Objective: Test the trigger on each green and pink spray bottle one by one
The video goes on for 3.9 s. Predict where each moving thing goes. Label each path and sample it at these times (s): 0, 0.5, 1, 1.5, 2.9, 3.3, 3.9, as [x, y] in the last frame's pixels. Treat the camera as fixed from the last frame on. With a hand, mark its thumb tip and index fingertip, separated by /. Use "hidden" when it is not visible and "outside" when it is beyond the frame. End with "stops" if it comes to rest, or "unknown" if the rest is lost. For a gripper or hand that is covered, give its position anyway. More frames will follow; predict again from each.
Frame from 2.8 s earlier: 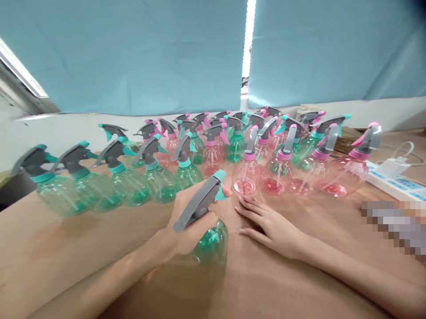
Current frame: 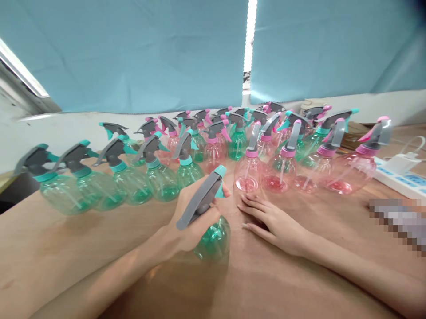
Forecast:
left hand: [220, 212]/[226, 200] [220, 206]/[232, 186] [220, 204]/[231, 177] unknown

